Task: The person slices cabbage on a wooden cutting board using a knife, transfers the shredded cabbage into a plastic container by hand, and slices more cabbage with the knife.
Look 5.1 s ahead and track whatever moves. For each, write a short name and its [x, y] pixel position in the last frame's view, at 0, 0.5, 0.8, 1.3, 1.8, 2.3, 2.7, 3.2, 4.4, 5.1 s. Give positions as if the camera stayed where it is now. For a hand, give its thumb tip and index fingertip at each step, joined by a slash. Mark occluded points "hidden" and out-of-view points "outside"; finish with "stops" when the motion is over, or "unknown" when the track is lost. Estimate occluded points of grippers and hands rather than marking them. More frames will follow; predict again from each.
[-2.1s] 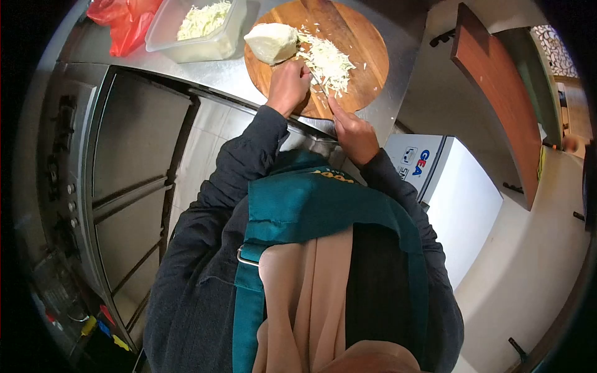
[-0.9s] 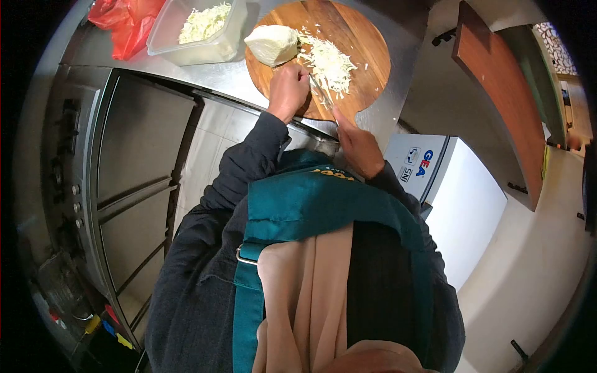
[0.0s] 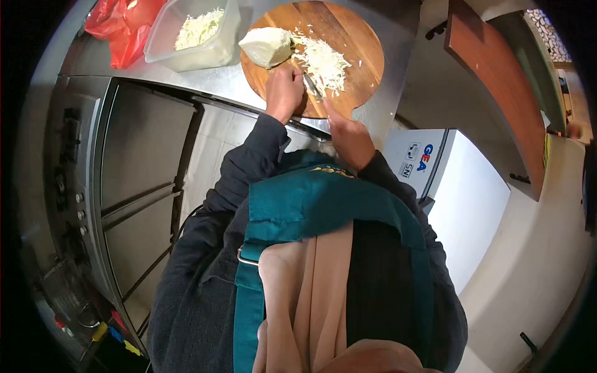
kitchen knife: [315, 90] [320, 90] [315, 97] [322, 92] [321, 90] [319, 93] [334, 87] [312, 87] [325, 95] [324, 95]
left hand: [299, 76]/[299, 78] [297, 78]/[296, 79] [298, 78]/[295, 81] [306, 82]/[302, 82] [306, 78]/[294, 63] [303, 74]/[292, 62] [307, 75]/[306, 61] [297, 26]/[303, 18] [301, 79]/[297, 79] [301, 79]/[295, 79]
right hand: [330, 123]/[327, 99] [331, 123]/[327, 99] [328, 130]/[323, 106] [343, 127]/[337, 104] [338, 124]/[334, 99] [333, 127]/[329, 104] [348, 123]/[345, 101] [333, 112]/[325, 90] [339, 127]/[335, 105] [339, 127]/[336, 104]

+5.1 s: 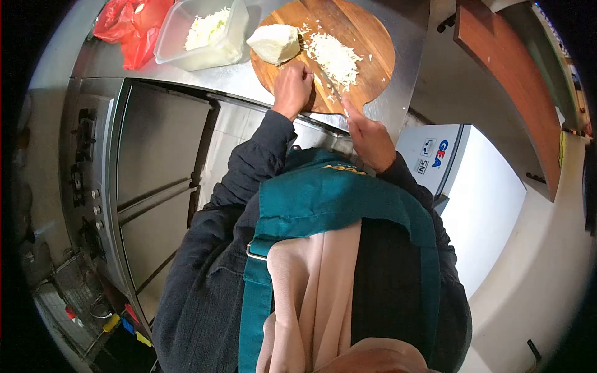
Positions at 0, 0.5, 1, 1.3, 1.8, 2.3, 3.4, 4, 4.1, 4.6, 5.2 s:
kitchen knife: [334, 90] [329, 95] [326, 89] [344, 80] [336, 99] [335, 90] [323, 72] [320, 61] [323, 65] [325, 67] [356, 71]
cabbage wedge: [275, 44] [275, 44] [275, 44] [275, 44] [284, 43] [289, 53] [304, 67] [302, 67] [302, 67] [291, 57] [279, 52]
left hand: [311, 75]/[305, 75] [310, 74]/[305, 75] [310, 74]/[305, 77] [314, 67]/[314, 64] [273, 58]/[285, 17] [281, 70]/[288, 35] [310, 76]/[305, 46] [312, 75]/[307, 46] [312, 75]/[308, 46] [296, 62]/[298, 36] [328, 82]/[333, 69]
right hand: [350, 122]/[346, 99] [348, 126]/[343, 104] [344, 123]/[339, 102] [365, 118]/[360, 95] [360, 127]/[349, 108] [355, 122]/[342, 105] [338, 117]/[335, 89] [326, 103]/[327, 71] [331, 107]/[333, 76] [342, 117]/[340, 88] [372, 116]/[371, 92]

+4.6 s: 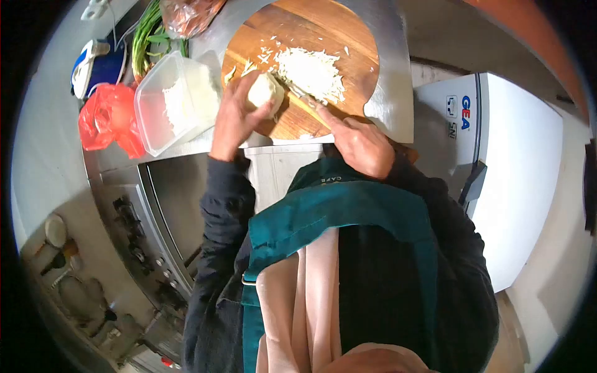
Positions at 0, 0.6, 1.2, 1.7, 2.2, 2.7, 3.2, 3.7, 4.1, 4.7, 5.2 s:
kitchen knife: [300, 94] [331, 87] [336, 96] [338, 109] [330, 127] [332, 116] [318, 111] [318, 112] [321, 119] stops
cabbage wedge: [265, 94] [250, 94] stops
small cabbage slice: hidden hidden [296, 92] [311, 108] [314, 112] [305, 109] stops
left hand: [269, 103]/[257, 74] [311, 109]/[308, 94] [302, 89]/[293, 80] [314, 109]/[310, 109] [311, 114]/[302, 109] [304, 114]/[301, 113] [300, 110]/[298, 110] stops
right hand: [341, 138]/[326, 109] [369, 133]/[357, 104] [370, 136]/[359, 110] [374, 149]/[362, 120] [369, 158]/[353, 134] [363, 144]/[344, 121] [355, 138]/[335, 118] [354, 143]/[334, 121] [357, 150]/[340, 127] [356, 153]/[337, 129] [353, 150]/[336, 124]

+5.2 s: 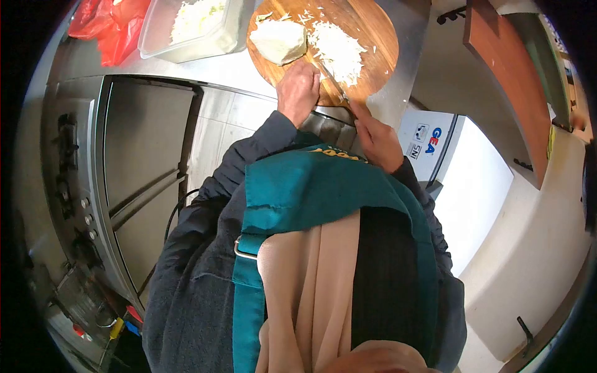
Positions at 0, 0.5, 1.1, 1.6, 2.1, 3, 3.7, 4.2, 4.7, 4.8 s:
kitchen knife: [337, 88] [336, 95] [334, 89] [343, 84] [331, 90] [334, 92] [339, 94] [333, 82] [340, 78] [337, 70]
cabbage wedge: [279, 42] [279, 42] [279, 42] [279, 42] [279, 42] [279, 42] [279, 42] [285, 41] [288, 54] [290, 55]
left hand: [316, 75]/[314, 74] [315, 76]/[314, 73] [320, 76]/[316, 69] [314, 65]/[308, 67] [312, 68]/[310, 66] [316, 73]/[308, 69] [318, 68]/[316, 67] [291, 54]/[280, 17] [305, 67]/[293, 30] [309, 66]/[303, 30]
right hand: [357, 126]/[355, 97] [355, 133]/[351, 109] [347, 129]/[347, 101] [357, 120]/[353, 95] [348, 127]/[345, 101] [351, 130]/[348, 105] [357, 133]/[355, 104] [354, 119]/[350, 95] [345, 125]/[348, 95] [339, 123]/[344, 92]

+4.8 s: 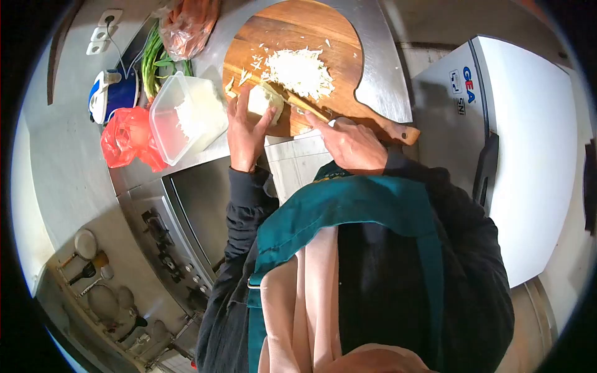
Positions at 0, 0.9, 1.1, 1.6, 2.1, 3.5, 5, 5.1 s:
kitchen knife: [292, 99] [286, 96] [275, 89] [294, 101] [285, 93] [275, 97] [268, 98] [260, 94]
left hand: [273, 110]/[245, 87] [275, 108]/[245, 89] [276, 107]/[246, 89] [274, 112]/[248, 88] [268, 99]/[235, 94] stops
right hand: [328, 142]/[313, 112] [321, 131]/[308, 105] [311, 123]/[295, 98] [331, 126]/[314, 105] [326, 128]/[305, 101] [318, 125]/[299, 105] [304, 121]/[289, 101] [293, 118]/[280, 100]

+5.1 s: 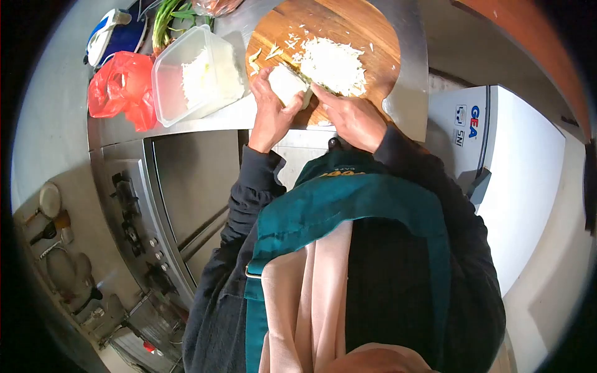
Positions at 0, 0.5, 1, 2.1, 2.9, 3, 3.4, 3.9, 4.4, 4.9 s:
kitchen knife: [298, 75] [303, 77] [321, 100] [352, 82] [361, 76] [360, 78] [353, 87] [350, 89] [336, 92] [335, 93]
cabbage wedge: [289, 87] [291, 87] [268, 76] [303, 3] stops
left hand: [300, 98]/[267, 71] [300, 96]/[268, 68] [269, 73]/[248, 50] [263, 18]/[256, 20] [297, 47]/[294, 41] [294, 43]/[293, 37] [292, 75]/[293, 69] [308, 89]/[315, 74] [296, 84]/[295, 74] [307, 83]/[305, 79]
right hand: [326, 109]/[316, 86] [331, 116]/[322, 95] [350, 128]/[338, 106] [383, 123]/[372, 98] [390, 114]/[380, 86] [388, 117]/[379, 91] [381, 126]/[372, 100] [375, 125]/[368, 101] [365, 126]/[355, 101] [366, 126]/[357, 103]

